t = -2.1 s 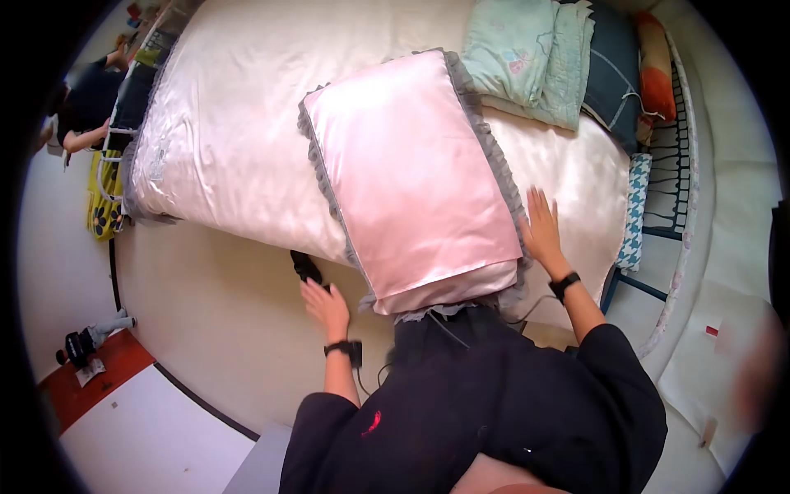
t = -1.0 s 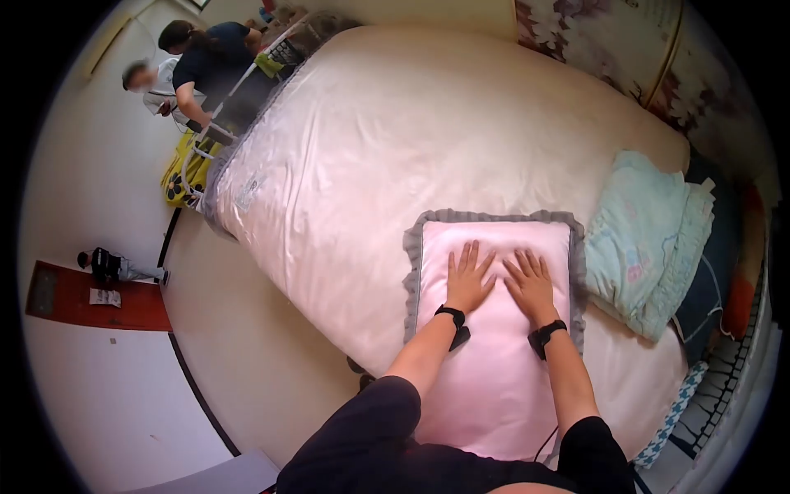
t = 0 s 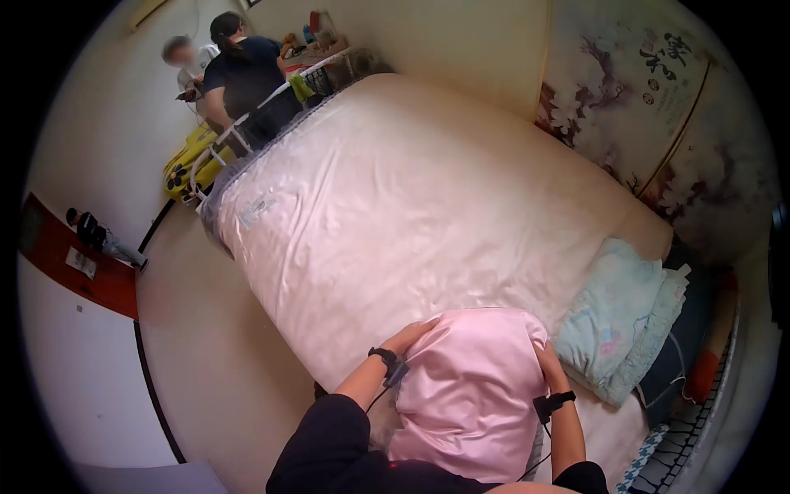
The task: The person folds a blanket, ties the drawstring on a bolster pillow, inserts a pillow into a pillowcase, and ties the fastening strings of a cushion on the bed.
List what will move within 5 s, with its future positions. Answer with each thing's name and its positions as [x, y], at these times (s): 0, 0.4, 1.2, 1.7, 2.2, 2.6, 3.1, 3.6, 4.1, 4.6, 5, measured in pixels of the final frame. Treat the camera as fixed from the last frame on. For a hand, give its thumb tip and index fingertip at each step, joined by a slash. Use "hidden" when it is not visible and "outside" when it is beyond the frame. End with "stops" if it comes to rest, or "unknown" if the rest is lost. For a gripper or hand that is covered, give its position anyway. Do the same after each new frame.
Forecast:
pink satin pillow with gray ruffle: [472, 389] [460, 419] [474, 387] [475, 391] [475, 379] [473, 382] [473, 383] [459, 402] [459, 398] [454, 425] [456, 414]
left hand: [437, 319]/[442, 327] [408, 307]/[403, 289] [392, 453]/[398, 448] [372, 466]/[373, 463] [392, 442]/[389, 425] [385, 443]/[388, 441] [381, 438]/[385, 432] [366, 463]/[367, 467] [364, 466]/[358, 467] [435, 459]/[438, 438] [432, 468]/[441, 447]
right hand: [531, 339]/[537, 338] [574, 342]/[575, 327] [519, 467]/[517, 460] [528, 470]/[531, 467] [514, 461]/[521, 451] [515, 475]/[509, 473] [516, 477]/[510, 474] outside outside/[520, 493] [456, 471]/[471, 452] [459, 475]/[476, 455]

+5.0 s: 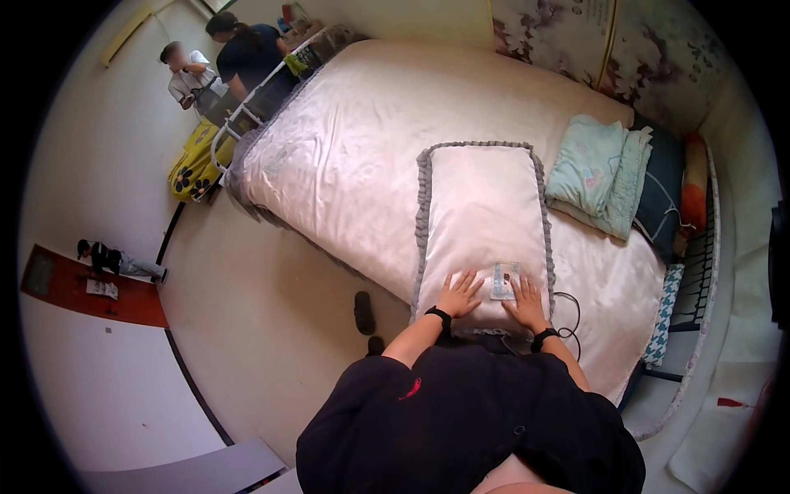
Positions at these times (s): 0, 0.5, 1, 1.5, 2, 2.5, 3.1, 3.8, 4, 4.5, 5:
pink satin pillow with gray ruffle: [483, 232] [484, 231] [483, 230] [483, 221] [486, 208] [486, 206] [482, 206] [483, 217] stops
left hand: [478, 301]/[480, 279] [463, 311]/[464, 285] [438, 328]/[426, 304] [482, 258]/[467, 235] [477, 187]/[465, 170] [476, 182]/[464, 167] [460, 266]/[448, 250] [430, 307]/[428, 310] [430, 308]/[426, 307] [428, 306]/[426, 310] [423, 309]/[423, 318]
right hand: [504, 304]/[512, 279] [510, 311]/[524, 287] [521, 328]/[541, 308] [487, 263]/[509, 235] [481, 188]/[493, 159] [480, 182]/[490, 154] [503, 261]/[521, 239] [524, 314]/[543, 287] [533, 326]/[551, 298] [535, 333]/[557, 314] [545, 306]/[546, 303]

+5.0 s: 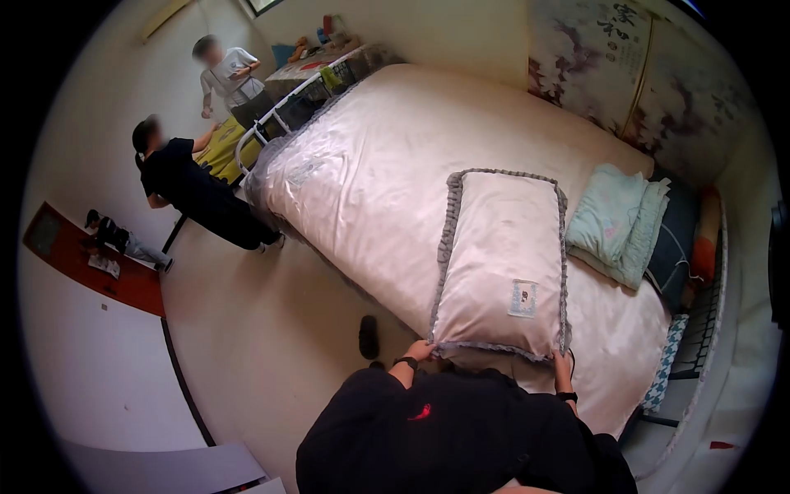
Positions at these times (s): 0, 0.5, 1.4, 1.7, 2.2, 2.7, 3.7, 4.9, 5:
pink satin pillow with gray ruffle: [502, 259] [501, 258] [500, 271] [499, 272] [501, 263] [502, 267] [504, 268] [497, 276] [498, 275]
left hand: [436, 342]/[435, 350] [434, 342]/[432, 350] [424, 360]/[420, 368] [418, 350]/[414, 351] [480, 303]/[483, 280] [451, 323]/[441, 302] [474, 237]/[466, 218] [458, 240]/[454, 229] [455, 262]/[447, 254]
right hand: [555, 349]/[556, 346] [546, 342]/[549, 343] [557, 392]/[555, 394] [589, 422]/[593, 425] [524, 317]/[534, 300] [546, 356]/[559, 342] [559, 280]/[567, 270] [546, 260]/[555, 256] [546, 296]/[552, 288]

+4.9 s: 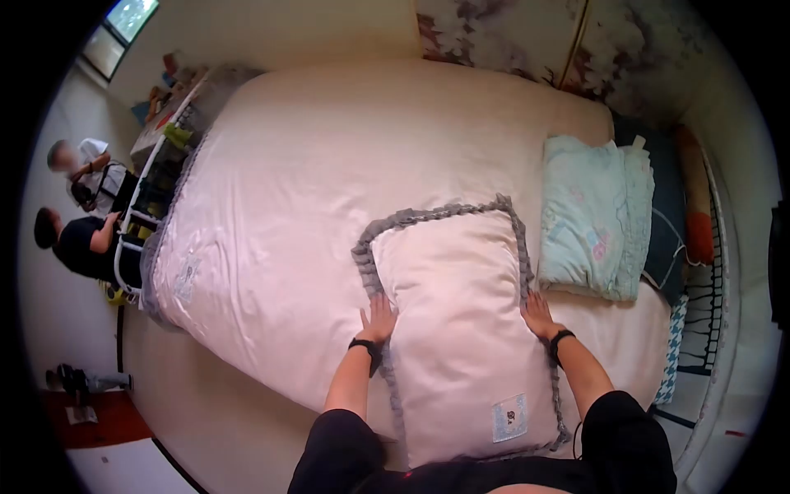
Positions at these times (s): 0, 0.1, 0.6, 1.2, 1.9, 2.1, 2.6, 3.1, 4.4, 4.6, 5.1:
pink satin pillow with gray ruffle: [459, 333] [459, 333] [464, 335] [479, 393] [438, 331] [439, 324] [437, 303] [439, 310] stops
blue and white houndstooth cushion: [674, 351] [674, 351] [674, 351] [674, 351] [674, 351] [674, 351] [674, 351] [674, 351] [688, 345] [689, 352] [699, 359]
left hand: [395, 314]/[385, 298] [402, 351]/[389, 338] [420, 427]/[421, 427] [455, 491]/[454, 490] outside/[288, 486] [324, 417]/[335, 399] [375, 351]/[349, 326] [474, 402]/[473, 381] [495, 447]/[489, 430] [489, 453]/[484, 435] [479, 451]/[474, 435]
right hand: [519, 308]/[527, 293] [529, 350]/[533, 333] [541, 411]/[529, 412] [552, 461]/[550, 453] [648, 490]/[643, 458] [560, 421]/[551, 400] [555, 427]/[553, 422] [573, 468]/[567, 471] [670, 386]/[674, 389] [667, 400]/[672, 399] [695, 402]/[702, 392]

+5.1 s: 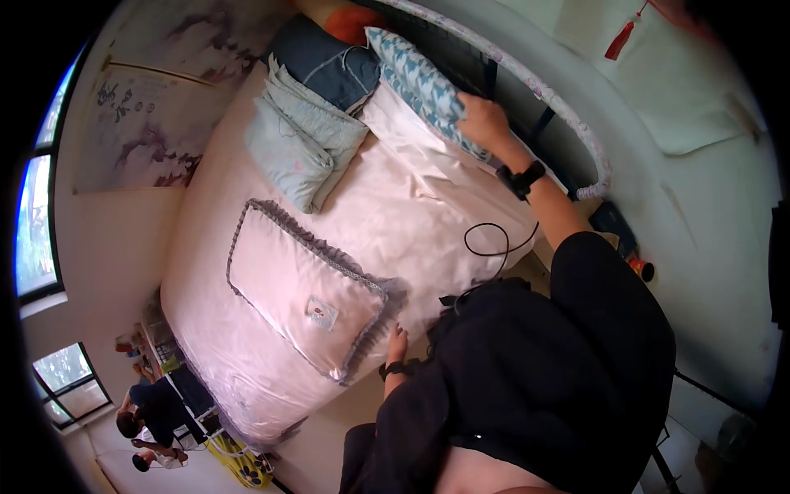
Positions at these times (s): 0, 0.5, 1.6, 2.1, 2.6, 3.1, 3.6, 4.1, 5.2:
blue and white houndstooth cushion: [423, 89] [462, 81] [407, 222] [399, 238] [394, 254] [393, 287] [399, 283] [394, 291] [393, 282]
left hand: [404, 329]/[396, 321] [418, 344]/[411, 338] [395, 314]/[402, 311] [357, 348]/[365, 347] [333, 345]/[348, 338] [342, 340]/[313, 328] [350, 341]/[310, 337] [366, 345]/[316, 335] [379, 346]/[335, 336]
right hand: [460, 116]/[455, 100] [508, 85]/[516, 60] [500, 214]/[502, 203] [459, 227]/[451, 214] [369, 319]/[360, 315] [358, 334]/[353, 334] [366, 333]/[366, 334] [365, 334]/[368, 337] [381, 335]/[385, 338]

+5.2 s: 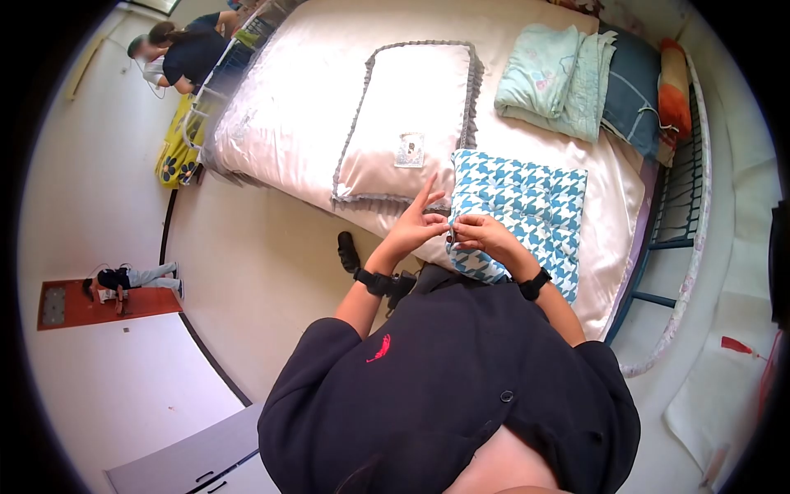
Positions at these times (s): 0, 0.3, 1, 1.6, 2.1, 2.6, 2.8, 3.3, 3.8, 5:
blue and white houndstooth cushion: [518, 216] [517, 217] [511, 218] [486, 196] [465, 183] [463, 180] [468, 181] [467, 186] [456, 192] [464, 195]
left hand: [449, 226]/[434, 175] [447, 230]/[447, 210] [441, 235]/[438, 236] [407, 181]/[413, 180] [403, 168]/[413, 170] [409, 166]/[409, 162] [418, 176]/[424, 183] [418, 173]/[414, 188] [410, 148]/[392, 167] [407, 190]/[398, 201]
right hand: [457, 224]/[450, 229] [457, 224]/[451, 228] [447, 228]/[444, 230] [448, 174]/[447, 177] [423, 176]/[424, 180] [433, 184]/[425, 173] [422, 186]/[420, 175] [426, 173]/[422, 179] [451, 131]/[440, 146] [429, 193]/[437, 201]

